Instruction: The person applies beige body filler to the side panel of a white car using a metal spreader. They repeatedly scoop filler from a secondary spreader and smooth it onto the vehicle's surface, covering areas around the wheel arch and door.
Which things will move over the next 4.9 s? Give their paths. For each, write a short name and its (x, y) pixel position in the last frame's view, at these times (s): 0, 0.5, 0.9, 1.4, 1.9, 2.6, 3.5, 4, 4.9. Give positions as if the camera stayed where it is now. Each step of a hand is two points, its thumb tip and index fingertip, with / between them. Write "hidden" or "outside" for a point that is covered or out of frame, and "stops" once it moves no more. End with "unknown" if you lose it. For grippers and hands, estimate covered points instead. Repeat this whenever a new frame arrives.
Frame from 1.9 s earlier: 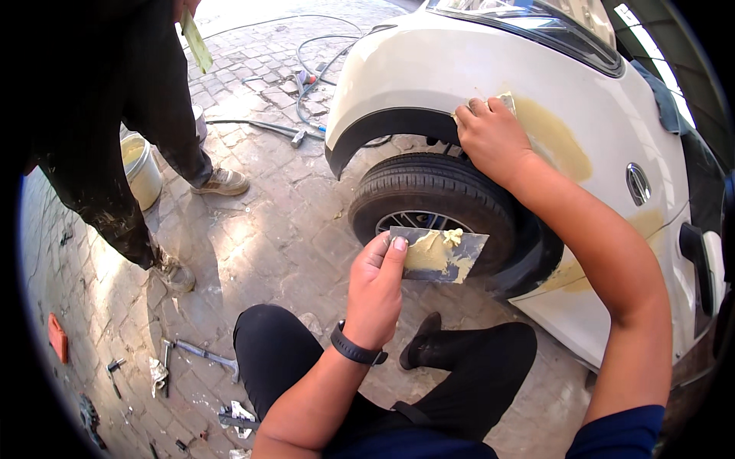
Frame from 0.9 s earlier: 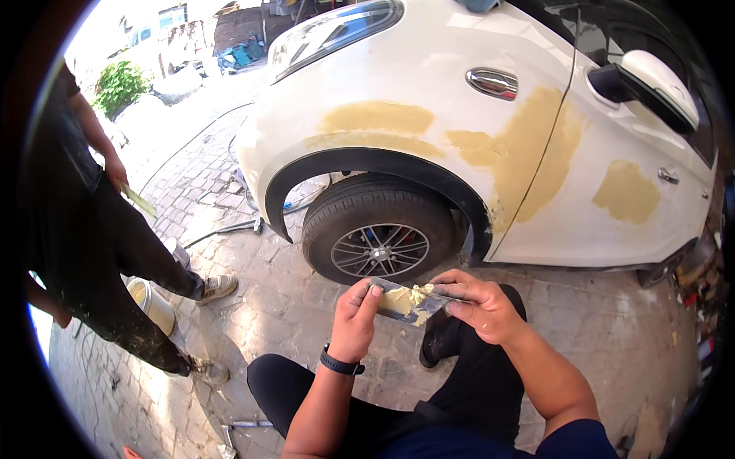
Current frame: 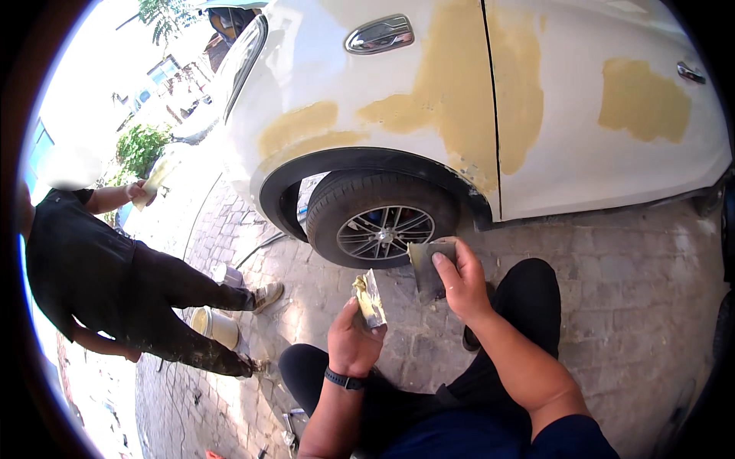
metal spreader blade: (431, 269) (423, 76) (356, 137) (392, 303) (463, 256) (520, 3) (535, 14) (475, 280) (525, 168)
metal palette spreader with beige filler: (370, 298) (375, 274) (369, 274) (358, 289) (383, 274) (442, 268) (440, 271) (443, 292) (407, 273)
left hand: (353, 298)/(366, 291) (349, 274)/(363, 269) (344, 274)/(359, 269) (333, 288)/(345, 280) (354, 284)/(364, 280) (418, 270)/(427, 270) (415, 273)/(426, 272) (416, 278)/(430, 272) (384, 272)/(395, 261)
right hand: (435, 260)/(432, 253) (428, 96)/(422, 77) (369, 147)/(359, 136) (396, 304)/(388, 295) (469, 244)/(465, 240) outside outside/(536, 0) (484, 286)/(476, 285) (525, 170)/(534, 164)

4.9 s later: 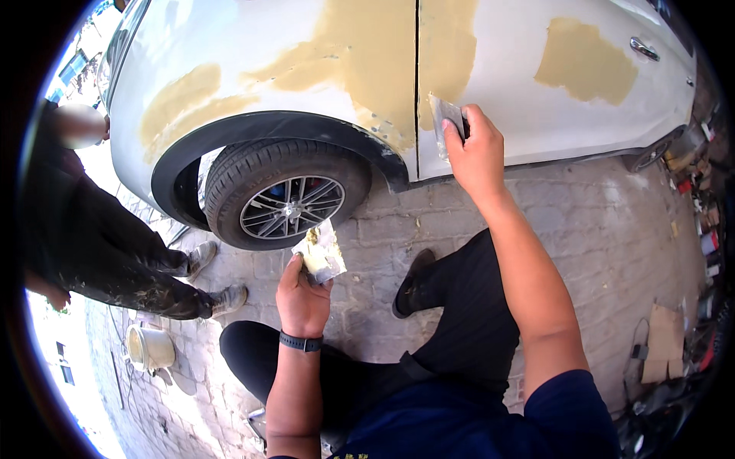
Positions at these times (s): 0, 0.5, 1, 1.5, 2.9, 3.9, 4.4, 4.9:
metal spreader blade: (447, 123) (434, 115) (414, 192) (374, 304) (425, 159) (391, 291) (427, 153) (420, 187)
metal palette spreader with beige filler: (320, 252) (326, 258) (335, 259) (310, 286) (338, 258) (344, 283) (322, 254) (330, 254)
left hand: (294, 256)/(304, 241) (298, 258)/(312, 242) (307, 259)/(320, 244) (297, 261)/(307, 271) (311, 253)/(324, 240) (325, 261)/(336, 267) (298, 247)/(309, 233) (305, 249)/(318, 235)
right hand: (447, 125)/(457, 119) (436, 119)/(439, 104) (419, 182)/(421, 181) (373, 287)/(367, 287) (432, 163)/(435, 160) (383, 273)/(368, 275) (431, 161)/(435, 159) (431, 191)/(430, 188)

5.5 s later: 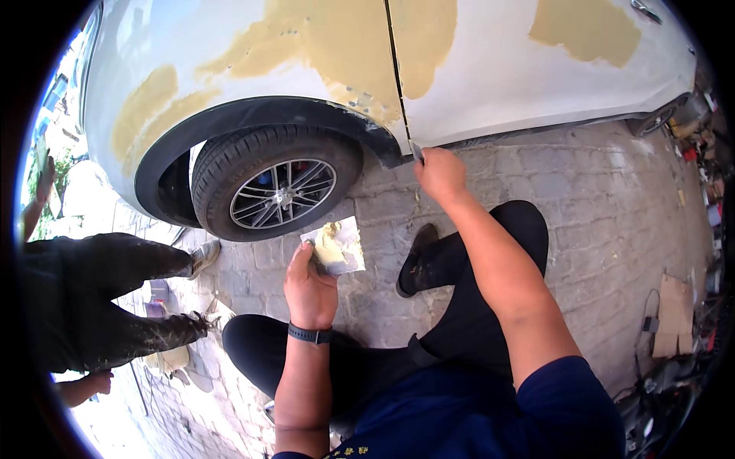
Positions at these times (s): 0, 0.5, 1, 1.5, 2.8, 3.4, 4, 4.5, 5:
metal spreader blade: (416, 151) (412, 135) (384, 257) (402, 142) (410, 133) (378, 192) (416, 142) (405, 131) (361, 114)
metal palette spreader with beige filler: (334, 247) (336, 246) (324, 243) (308, 237) (335, 252) (325, 246) (330, 246) (330, 249) (326, 253)
left hand: (305, 246)/(318, 230) (308, 245)/(320, 229) (293, 245)/(304, 226) (280, 245)/(290, 228) (305, 249)/(319, 237) (296, 249)/(309, 235) (299, 247)/(314, 234) (300, 250)/(314, 236) (296, 254)/(310, 240)
right hand: (419, 164)/(426, 163) (417, 142)/(423, 143) (393, 238)/(409, 239) (402, 150)/(409, 138) (404, 134)/(407, 128) (380, 197)/(378, 192) (414, 145)/(414, 138) (401, 133)/(403, 127) (368, 118)/(367, 112)

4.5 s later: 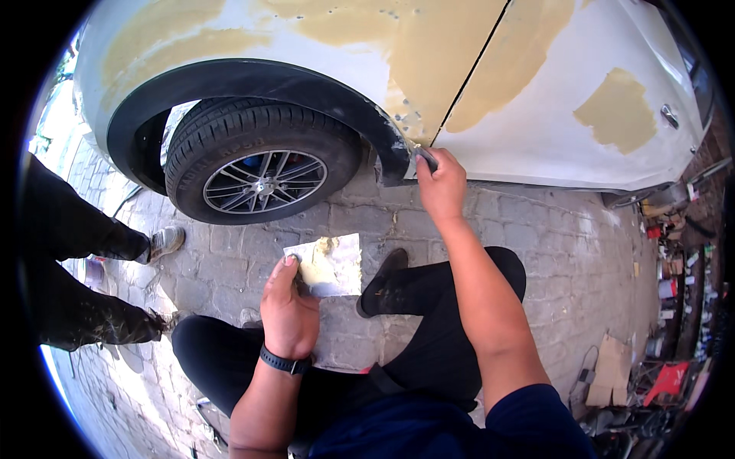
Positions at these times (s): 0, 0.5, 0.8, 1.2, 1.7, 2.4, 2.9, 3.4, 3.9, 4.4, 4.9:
metal spreader blade: (425, 157) (400, 129) (334, 201) (348, 215) (403, 188) (391, 188) (398, 189) (395, 186) (390, 178) (376, 164) (337, 168)
metal palette spreader with beige filler: (325, 265) (318, 268) (291, 273) (241, 251) (292, 247) (295, 241) (297, 242) (300, 243) (301, 241) (300, 242) (284, 245)
left hand: (290, 259)/(308, 246) (283, 262)/(301, 248) (254, 267)/(270, 259) (212, 261)/(226, 241) (258, 253)/(272, 236) (262, 245)/(275, 232) (265, 245)/(277, 232) (268, 244)/(281, 231) (268, 243)/(281, 230) (267, 244)/(280, 229) (251, 246)/(266, 233)
right hand: (420, 158)/(423, 152) (406, 136)/(407, 129) (334, 205)/(328, 199) (354, 217)/(357, 213) (405, 190)/(409, 183) (402, 184)/(401, 175) (409, 170)/(405, 170) (405, 168)/(403, 166) (403, 159)/(402, 156) (390, 141)/(389, 146) (344, 147)/(345, 143)

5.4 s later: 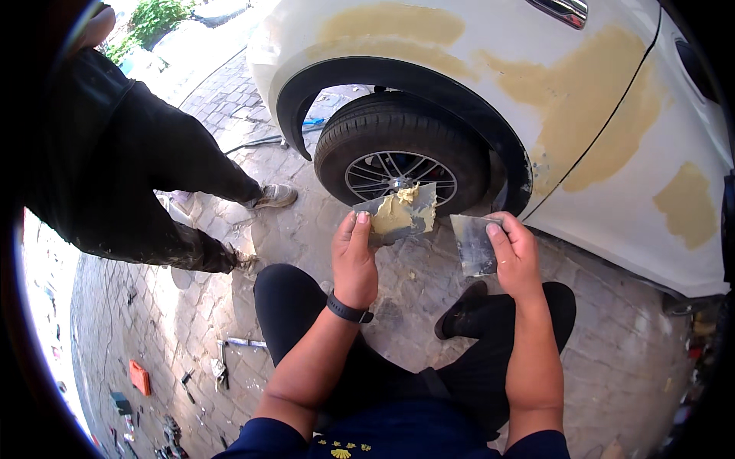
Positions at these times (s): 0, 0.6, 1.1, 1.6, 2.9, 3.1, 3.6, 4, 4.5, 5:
metal spreader blade: (475, 243) (464, 231) (443, 240) (440, 239) (447, 269) (473, 219) (462, 230) (448, 233) (431, 241) (638, 218)
metal palette spreader with beige filler: (397, 215) (416, 231) (412, 252) (412, 258) (421, 265) (404, 229) (420, 249) (423, 258) (417, 269) (411, 239)
left hand: (363, 215)/(381, 212) (389, 247)/(399, 237) (396, 264)/(408, 244) (394, 281)/(414, 254) (431, 273)/(433, 241) (386, 234)/(390, 239) (410, 262)/(414, 242) (415, 266)/(425, 249) (416, 263)/(420, 249) (387, 237)/(392, 233)
right hand: (487, 228)/(482, 226) (473, 219)/(472, 209) (444, 240)/(445, 233) (437, 246)/(438, 236) (459, 246)/(446, 237) (473, 221)/(470, 215) (471, 221)/(471, 216) (452, 231)/(448, 224) (436, 243)/(436, 241) (647, 220)/(650, 220)

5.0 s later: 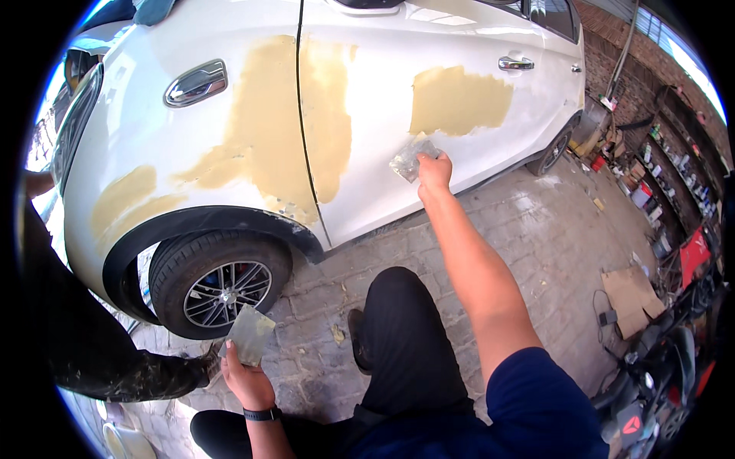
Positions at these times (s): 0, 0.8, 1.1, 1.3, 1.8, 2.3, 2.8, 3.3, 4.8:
metal spreader blade: (412, 158) (440, 100) (445, 105) (391, 102) (415, 171) (391, 94) (414, 98) (414, 208) (346, 226)
metal palette spreader with beige filler: (248, 335) (259, 335) (265, 333) (270, 332) (273, 334) (279, 332) (287, 332) (288, 327) (274, 325)
left hand: (230, 347)/(235, 341) (242, 342)/(246, 335) (247, 338)/(252, 333) (251, 334)/(255, 332) (253, 339)/(257, 335) (259, 337)/(262, 335) (270, 334)/(274, 331) (273, 330)/(278, 327) (257, 334)/(259, 328)
right hand: (420, 153)/(426, 149) (451, 88)/(454, 94) (458, 94)/(456, 100) (390, 94)/(409, 90) (414, 175)/(422, 169) (392, 111)/(396, 91) (407, 114)/(413, 98) (416, 206)/(419, 200) (349, 229)/(342, 221)

